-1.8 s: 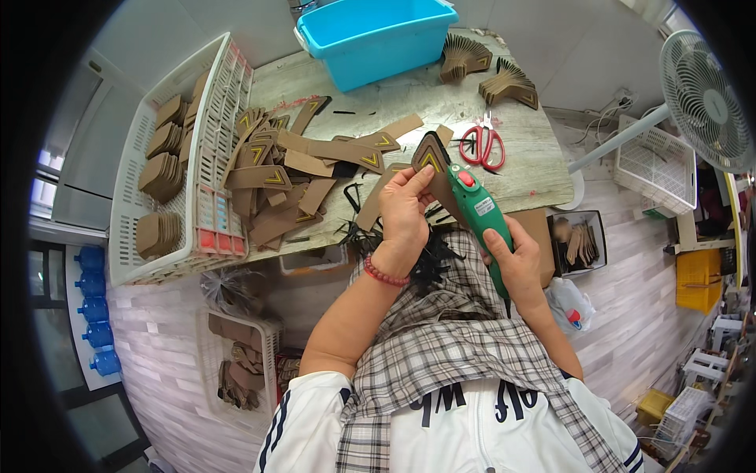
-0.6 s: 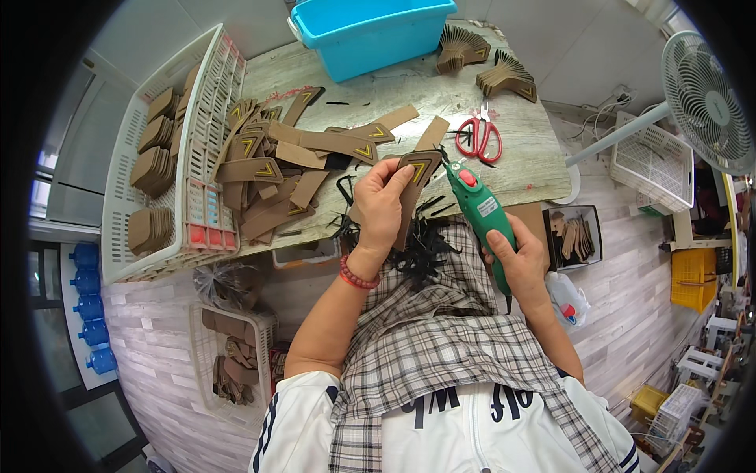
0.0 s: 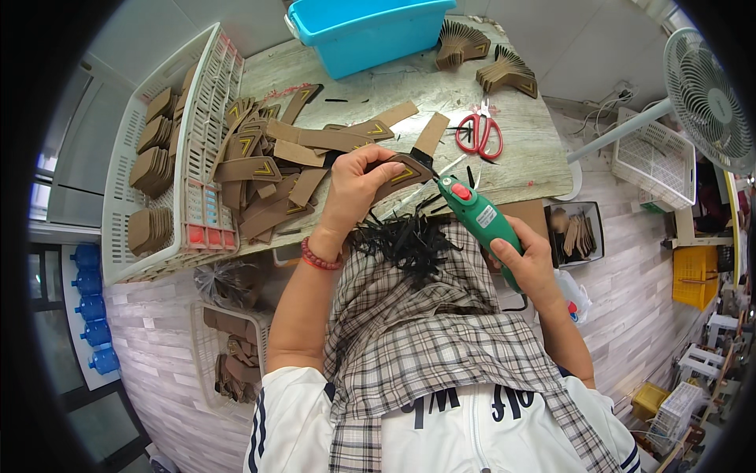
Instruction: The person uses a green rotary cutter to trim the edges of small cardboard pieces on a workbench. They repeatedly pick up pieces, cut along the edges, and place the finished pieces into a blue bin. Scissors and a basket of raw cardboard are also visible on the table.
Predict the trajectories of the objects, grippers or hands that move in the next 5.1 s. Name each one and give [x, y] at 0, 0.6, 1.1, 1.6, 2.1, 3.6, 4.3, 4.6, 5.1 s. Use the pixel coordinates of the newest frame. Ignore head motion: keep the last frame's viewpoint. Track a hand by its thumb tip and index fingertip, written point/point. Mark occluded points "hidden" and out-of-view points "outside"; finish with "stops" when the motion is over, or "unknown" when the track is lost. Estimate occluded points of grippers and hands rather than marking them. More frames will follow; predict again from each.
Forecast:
green electric cutter: [482, 221] [476, 212] [478, 221] [469, 225] [470, 223] [478, 207] [488, 203] [491, 201] [490, 209]
brown chevron piece: [390, 181] [400, 195] [379, 174] [381, 152] [386, 155] [336, 149] stops
brown chevron piece: [371, 186] [371, 186] [371, 186] hidden hidden [428, 163] [449, 178] [448, 199] [420, 188]
left hand: [399, 166]/[399, 164] [416, 176]/[413, 176] [390, 190]/[393, 187] [406, 175]/[410, 174] [415, 184]/[418, 184] [407, 143]/[404, 140] [434, 165]/[433, 165] [433, 176]/[434, 172] [414, 163]/[419, 159]
right hand: [491, 242]/[491, 222] [490, 232]/[488, 214] [484, 240]/[483, 226] [474, 247]/[477, 231] [475, 245]/[478, 228] [482, 226]/[482, 215] [490, 218]/[489, 207] [493, 217]/[492, 205] [494, 225]/[492, 210]

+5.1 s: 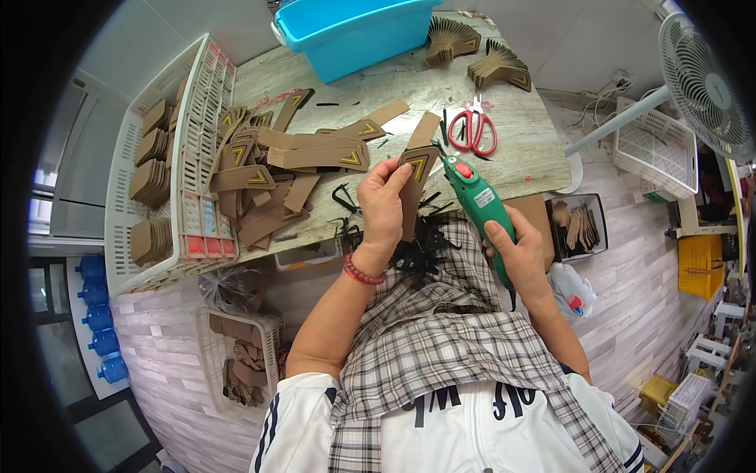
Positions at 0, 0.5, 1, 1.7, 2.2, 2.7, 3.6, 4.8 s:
green electric cutter: [484, 207] [487, 214] [484, 219] [496, 214] [492, 213] [514, 208] [485, 201] [492, 204]
brown chevron piece: [412, 189] [400, 176] [398, 186] [326, 170] stops
brown chevron piece: [423, 132] [423, 132] [423, 132] [423, 132] [401, 152] [418, 142] [445, 158] [428, 188]
left hand: [405, 164]/[410, 160] [402, 160]/[405, 160] [407, 169]/[407, 172] [382, 155]/[408, 140] [418, 174]/[424, 161] [407, 149]/[405, 149] [422, 146]/[422, 144] [414, 160]/[419, 156]
right hand: [488, 224]/[487, 208] [492, 233]/[492, 216] [492, 240]/[490, 221] [503, 231]/[499, 221] [499, 230]/[495, 222] [516, 224]/[511, 215] [488, 218]/[485, 204] [494, 220]/[493, 205]

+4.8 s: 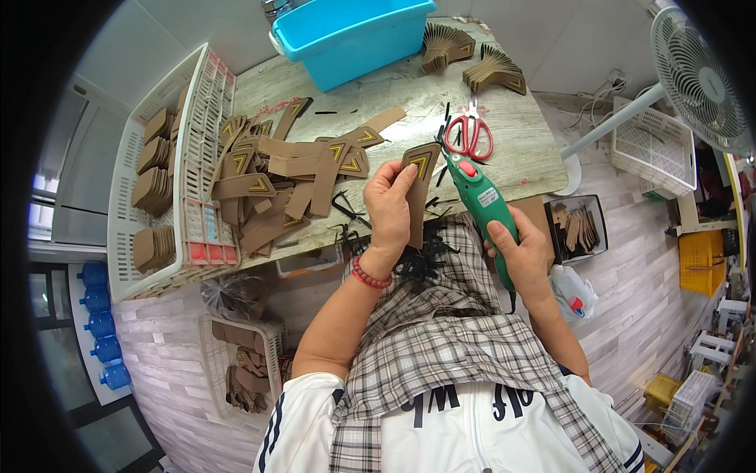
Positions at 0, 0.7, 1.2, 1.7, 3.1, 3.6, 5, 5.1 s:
green electric cutter: [488, 207] [488, 211] [488, 218] [479, 220] [529, 148] stops
brown chevron piece: [417, 192] [405, 187] [392, 179] [396, 198] hidden hidden hidden hidden
brown piece with black tip: [384, 119] [384, 119] [384, 119] [384, 119] [371, 117] [398, 105] [331, 158] [331, 158]
handful of brown chevron pieces: hidden hidden hidden [323, 165] [318, 159] [330, 155] outside outside
left hand: [410, 166]/[415, 162] [407, 166]/[413, 164] [399, 167]/[399, 169] [408, 188]/[407, 190] [333, 159]/[322, 144] [345, 164]/[327, 144] outside outside
right hand: [490, 223]/[489, 208] [495, 228]/[491, 213] [496, 237]/[494, 219] [489, 237]/[485, 220] [408, 134]/[391, 119] [410, 117]/[413, 112] [408, 149]/[409, 135] [408, 150]/[408, 135]

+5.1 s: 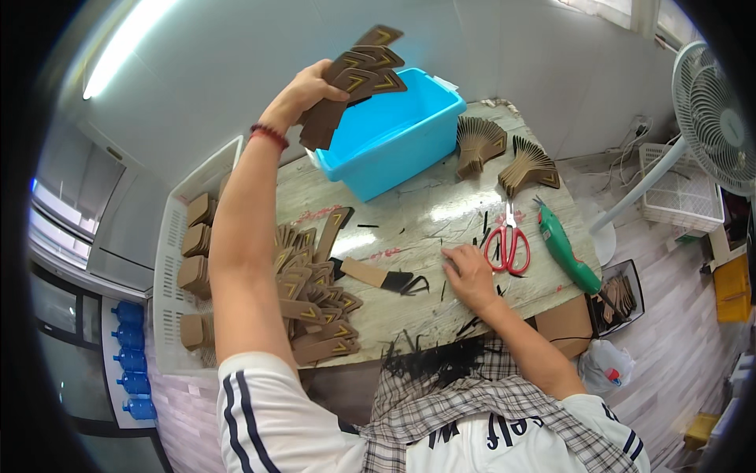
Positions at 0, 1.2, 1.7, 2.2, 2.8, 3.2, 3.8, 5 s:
brown piece with black tip: [376, 276] [324, 239] hidden hidden hidden hidden hidden hidden
large pile of brown chevron pieces: [312, 303] [312, 303] [312, 304] [327, 294] [363, 251] [351, 249] [355, 258] [376, 129]
left hand: [348, 94]/[348, 77] [240, 292]/[235, 276] [289, 280]/[268, 256] [311, 264]/[291, 251] [331, 246]/[303, 260] [356, 246]/[320, 258] [359, 271]/[321, 260] [373, 122]/[374, 110]
right hand: [449, 265]/[448, 251] [368, 240]/[361, 236] [314, 277]/[317, 260] [334, 332]/[344, 335] [390, 228]/[403, 243] [372, 243]/[399, 239] [378, 276]/[404, 259] [375, 112]/[378, 119]

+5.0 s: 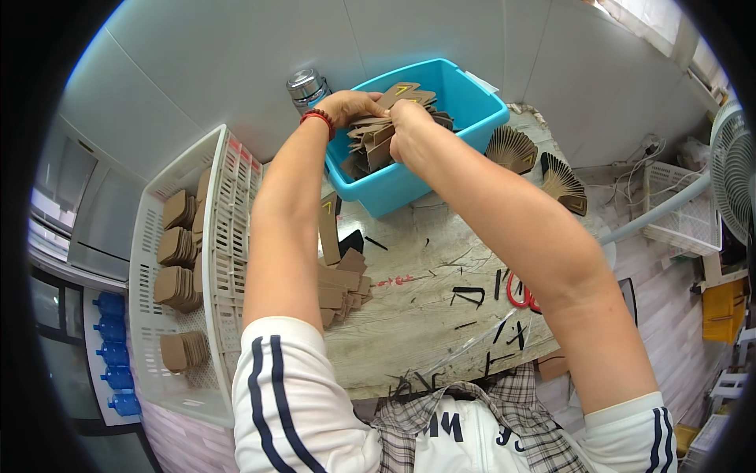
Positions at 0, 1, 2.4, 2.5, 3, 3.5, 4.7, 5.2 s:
green electric cutter: [586, 286] [586, 286] [582, 276] [582, 286] [519, 366] [520, 370] [533, 372] [532, 375]
brown chevron piece: [330, 227] [337, 219] [371, 239] [371, 244] [457, 309] [474, 322] [469, 348] [451, 352]
fanned stack of brown chevron pieces: [339, 290] [318, 281] [304, 286] stops
left hand: [387, 115]/[386, 100] [307, 280]/[298, 283] [371, 244]/[364, 235] [367, 245]/[362, 237] [438, 300]/[431, 294] [458, 309]/[453, 304] [465, 325]/[468, 319] [456, 329]/[461, 325]
right hand: [396, 107]/[397, 114] [338, 234]/[354, 211] [580, 286]/[594, 272] [580, 290]/[584, 288] [525, 376]/[519, 365] [528, 379]/[520, 371] [540, 378]/[530, 367] [540, 383]/[529, 369]

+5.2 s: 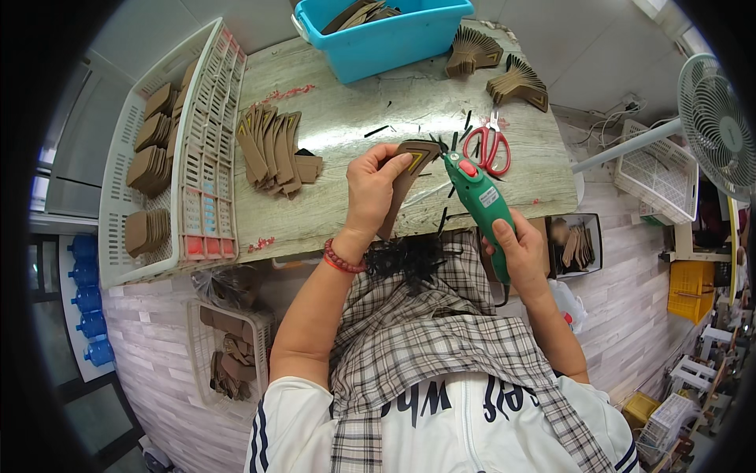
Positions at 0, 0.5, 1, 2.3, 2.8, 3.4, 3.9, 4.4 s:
green electric cutter: [487, 203] [484, 209] [477, 210] [521, 150] [520, 149] [522, 153] [517, 151] [516, 150]
brown piece with black tip: [307, 166] [307, 166] [307, 166] [307, 166] [307, 166] [307, 166] [293, 148] [365, 4]
brown chevron piece: [402, 181] [393, 163] [397, 182] [272, 123] hidden hidden hidden hidden
fanned stack of brown chevron pieces: [269, 150] [269, 150] [269, 150] [257, 139] outside [378, 7] stops
left hand: [407, 154]/[413, 153] [397, 153]/[396, 152] [411, 175]/[408, 173] [262, 153]/[228, 126] outside [261, 57]/[262, 60] [288, 152]/[283, 144] [328, 12]/[352, 11]
right hand: [497, 221]/[486, 216] [497, 228]/[490, 220] [489, 227]/[483, 219] [521, 166]/[543, 149] [520, 170]/[540, 152] [522, 168]/[540, 153] [517, 167]/[536, 151] [515, 170]/[535, 152]

